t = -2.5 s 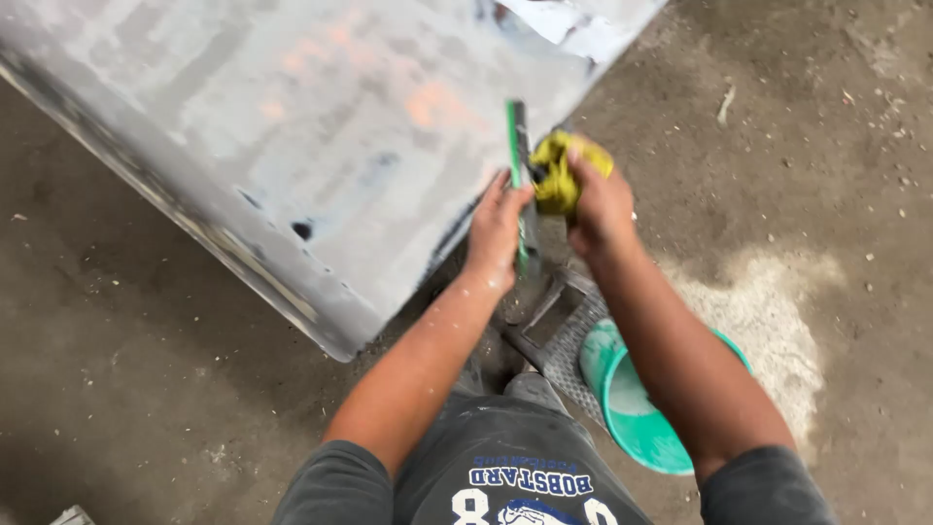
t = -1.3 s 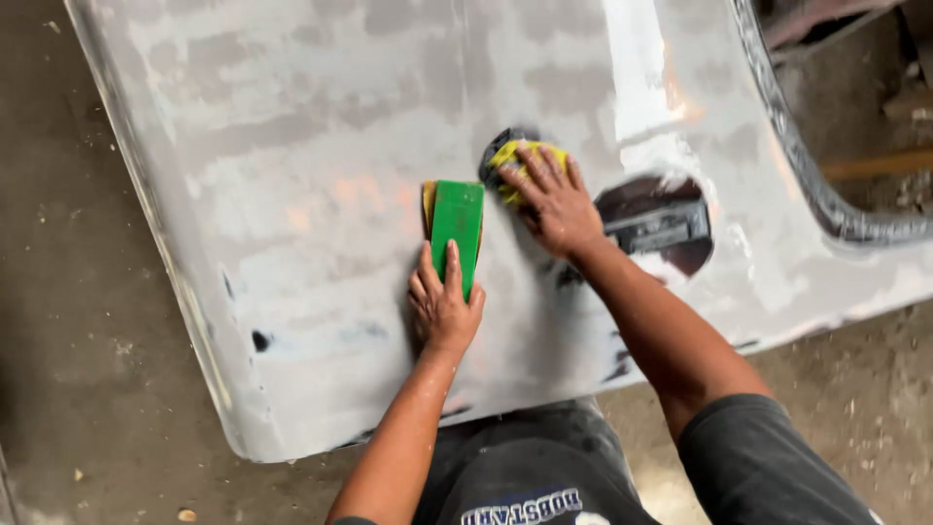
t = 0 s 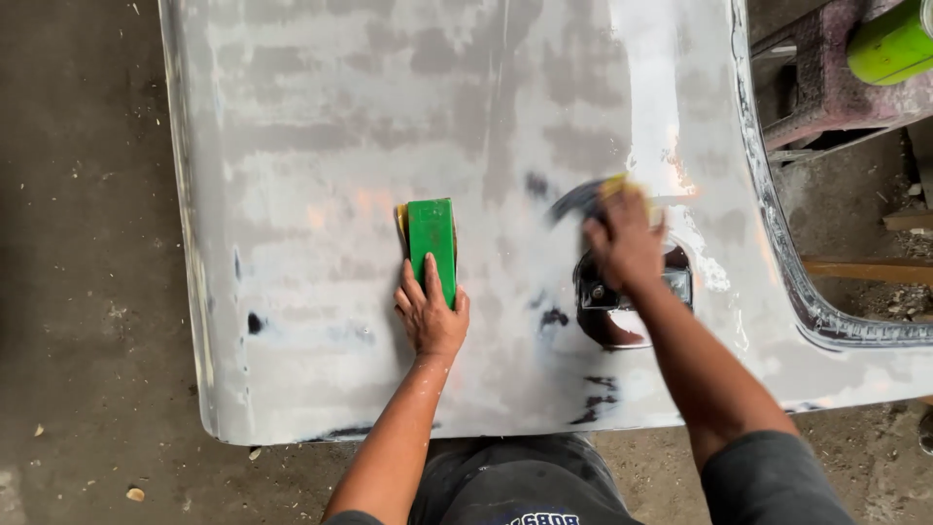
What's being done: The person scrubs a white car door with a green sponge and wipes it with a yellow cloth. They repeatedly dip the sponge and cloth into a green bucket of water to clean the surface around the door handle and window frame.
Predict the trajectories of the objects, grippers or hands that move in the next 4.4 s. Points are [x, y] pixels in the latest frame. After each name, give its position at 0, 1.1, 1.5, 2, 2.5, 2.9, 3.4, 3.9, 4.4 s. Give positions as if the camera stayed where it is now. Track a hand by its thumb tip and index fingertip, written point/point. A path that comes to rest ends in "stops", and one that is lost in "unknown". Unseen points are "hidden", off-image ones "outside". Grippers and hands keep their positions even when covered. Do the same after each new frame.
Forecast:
green sanding block sponge: [432, 251] [449, 256] [595, 144] [545, 150] [615, 185] [683, 256] [601, 229] [712, 212] [767, 240]
yellow and gray cloth: [605, 201] [554, 209] [756, 217] [770, 265] [771, 296] [769, 312] [759, 324] [804, 338] [862, 334]
left hand: [460, 290]/[429, 255] [472, 297]/[449, 257] [610, 199]/[596, 152] [571, 191]/[543, 156] [615, 233]/[616, 187] [647, 293]/[664, 250] [615, 274]/[600, 230] [701, 261]/[709, 213] [748, 293]/[766, 244]
right hand: [586, 223]/[604, 184] [544, 240]/[546, 198] [738, 249]/[763, 216] [757, 296]/[777, 263] [759, 328]/[780, 294] [737, 342]/[770, 309] [733, 356]/[756, 319] [803, 373]/[805, 330] [869, 368]/[866, 329]

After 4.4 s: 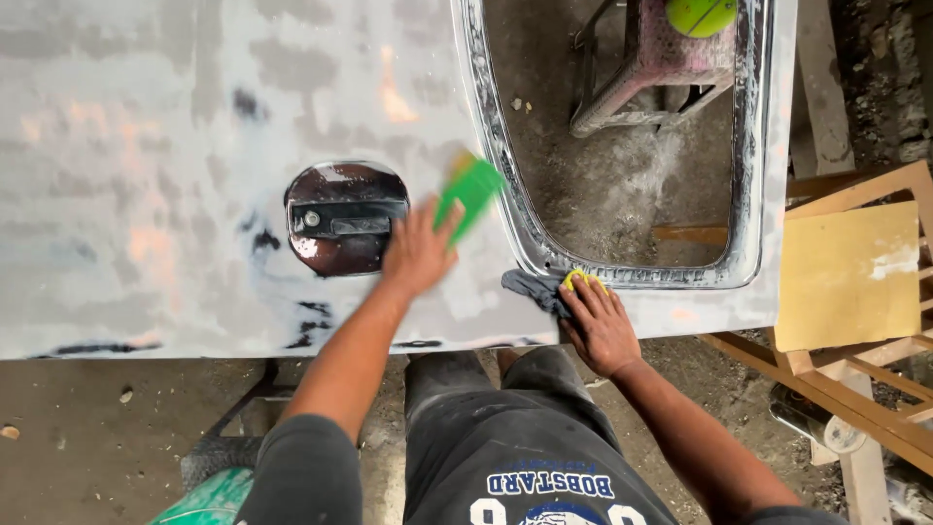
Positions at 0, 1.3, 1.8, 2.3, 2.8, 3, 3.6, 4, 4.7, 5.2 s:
green sanding block sponge: [464, 201] [186, 322] [239, 289] [343, 309] [367, 315] [216, 272] [244, 274] [266, 272] [254, 193] [339, 244]
yellow and gray cloth: [558, 292] [512, 295] [454, 310] [498, 306] [466, 310] [442, 309] [247, 316] [233, 299] [158, 303] [123, 295]
left hand: [454, 254]/[459, 205] [248, 351]/[209, 316] [261, 333]/[234, 291] [326, 353]/[333, 313] [353, 363]/[357, 321] [260, 302]/[214, 273] [266, 335]/[225, 299] [234, 325]/[212, 300] [182, 328]/[162, 294] [152, 319]/[129, 285]
right hand: [562, 324]/[561, 286] [482, 308]/[517, 279] [445, 331]/[451, 296] [484, 318]/[507, 289] [463, 322]/[472, 294] [439, 302]/[448, 284] [270, 331]/[263, 280] [307, 319]/[283, 283] [275, 259]/[250, 214] [342, 299]/[339, 263]

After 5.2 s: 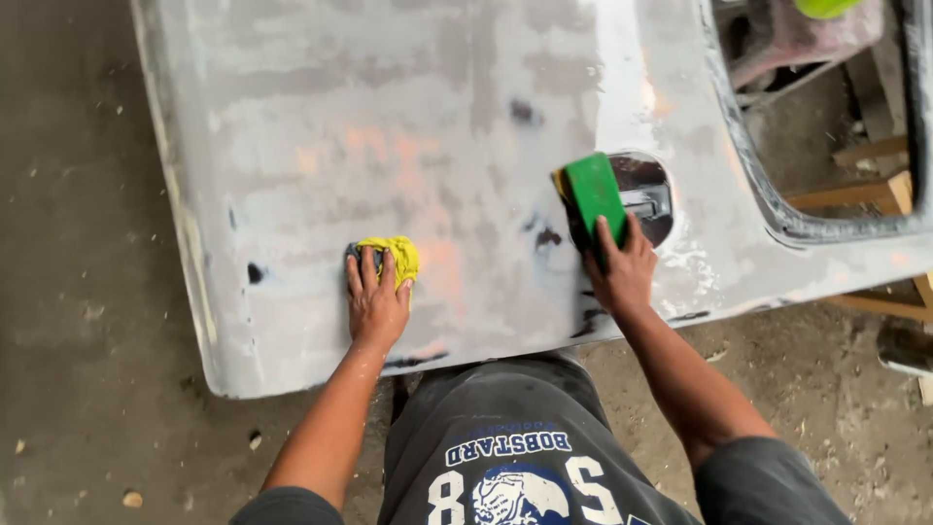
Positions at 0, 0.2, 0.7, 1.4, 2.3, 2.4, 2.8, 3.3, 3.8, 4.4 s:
green sanding block sponge: [595, 201] [507, 218] [604, 250] [677, 253] [760, 252] [810, 249] [677, 288] [679, 294] [866, 279] [923, 274]
yellow and gray cloth: [383, 261] [380, 260] [376, 255] [503, 260] [591, 270] [591, 272] [596, 269] [614, 270] [665, 266] [706, 266]
left hand: [409, 284]/[388, 252] [405, 282]/[385, 252] [406, 280]/[384, 243] [519, 297]/[514, 256] [601, 305]/[600, 270] [601, 304]/[599, 270] [607, 302]/[605, 267] [624, 305]/[624, 270] [672, 301]/[674, 265] [722, 297]/[715, 262]
right hand: [589, 256]/[599, 218] [528, 275]/[514, 243] [581, 296]/[605, 265] [654, 299]/[675, 268] [757, 300]/[769, 265] [771, 298]/[791, 266] [711, 332]/[693, 303] [715, 335]/[710, 305] [829, 321]/[858, 292] [887, 311]/[926, 283]

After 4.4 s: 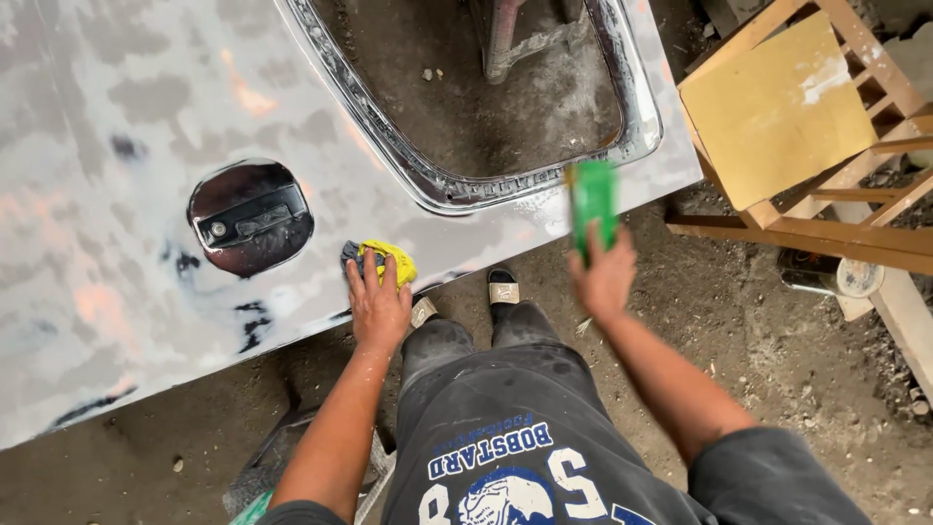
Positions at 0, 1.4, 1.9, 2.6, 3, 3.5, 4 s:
green sanding block sponge: [592, 209] [506, 223] [531, 206] [386, 205] [195, 209] [201, 87] [273, 26]
yellow and gray cloth: [379, 264] [311, 264] [216, 300] [136, 298] [138, 294] [139, 286] [135, 293]
left hand: [407, 289]/[389, 257] [350, 273]/[318, 249] [269, 307]/[232, 283] [180, 301]/[146, 285] [179, 297]/[147, 280] stops
right hand: [576, 253]/[594, 218] [518, 273]/[516, 231] [516, 256]/[535, 217] [378, 252]/[384, 214] [258, 252]/[211, 219] [231, 151]/[213, 103] [281, 88]/[282, 42]

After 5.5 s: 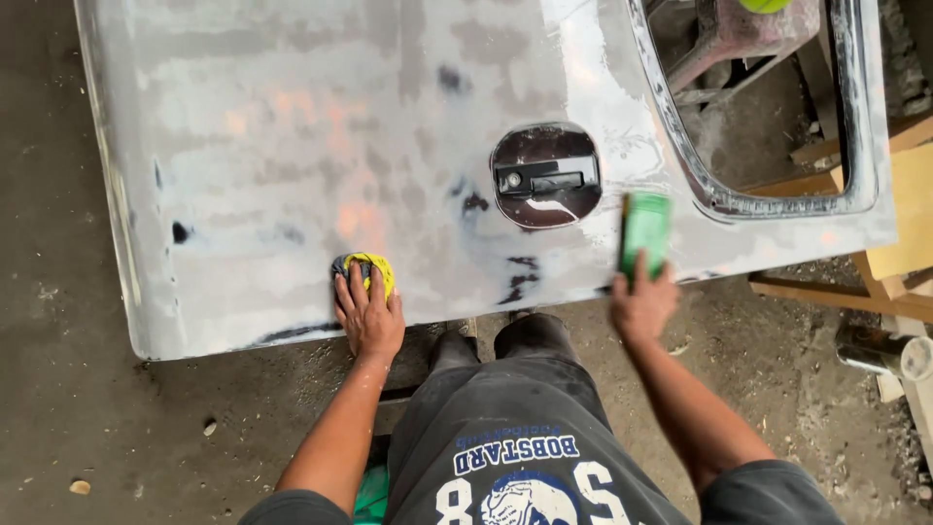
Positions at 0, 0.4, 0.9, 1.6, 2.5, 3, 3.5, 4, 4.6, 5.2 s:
green sanding block sponge: [643, 238] [489, 287] [721, 233] [725, 221] [693, 243] [681, 238] [705, 252] [793, 238] [783, 246] [729, 248]
yellow and gray cloth: [363, 276] [362, 271] [549, 240] [406, 272] [396, 291] [399, 284] [578, 239] [621, 219] [614, 222] [619, 227]
left hand: [396, 293]/[376, 266] [394, 290]/[372, 265] [564, 266]/[562, 232] [440, 275]/[413, 258] [425, 313]/[413, 285] [427, 308]/[415, 280] [594, 271]/[591, 238] [647, 247]/[630, 213] [637, 249]/[624, 217] [638, 257]/[632, 223]
right hand: [619, 278]/[641, 249] [531, 323]/[503, 301] [696, 273]/[725, 243] [695, 266]/[725, 233] [659, 277]/[689, 253] [652, 277]/[673, 249] [690, 298]/[712, 261] [777, 284]/[791, 250] [769, 292]/[789, 255] [732, 300]/[741, 261]

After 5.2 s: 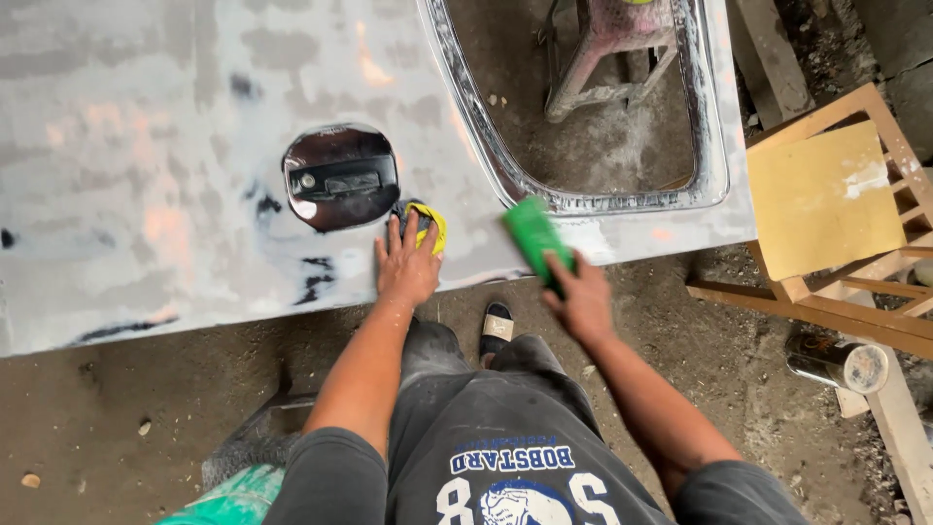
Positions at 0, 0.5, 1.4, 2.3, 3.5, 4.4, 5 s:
green sanding block sponge: [538, 242] [476, 267] [567, 248] [633, 239] [664, 224] [335, 243] [229, 160]
yellow and gray cloth: [418, 227] [417, 236] [398, 244] [502, 237] [449, 235] [250, 263] [194, 264]
left hand: [439, 256]/[435, 223] [430, 270]/[428, 238] [412, 279]/[413, 246] [520, 272]/[517, 241] [470, 263]/[463, 233] [281, 282]/[262, 254] [229, 272]/[201, 250]
right hand: [546, 295]/[549, 255] [485, 322]/[493, 274] [550, 292]/[571, 259] [610, 283]/[632, 244] [637, 260]/[668, 230] [364, 293]/[347, 249] [275, 201]/[241, 161]

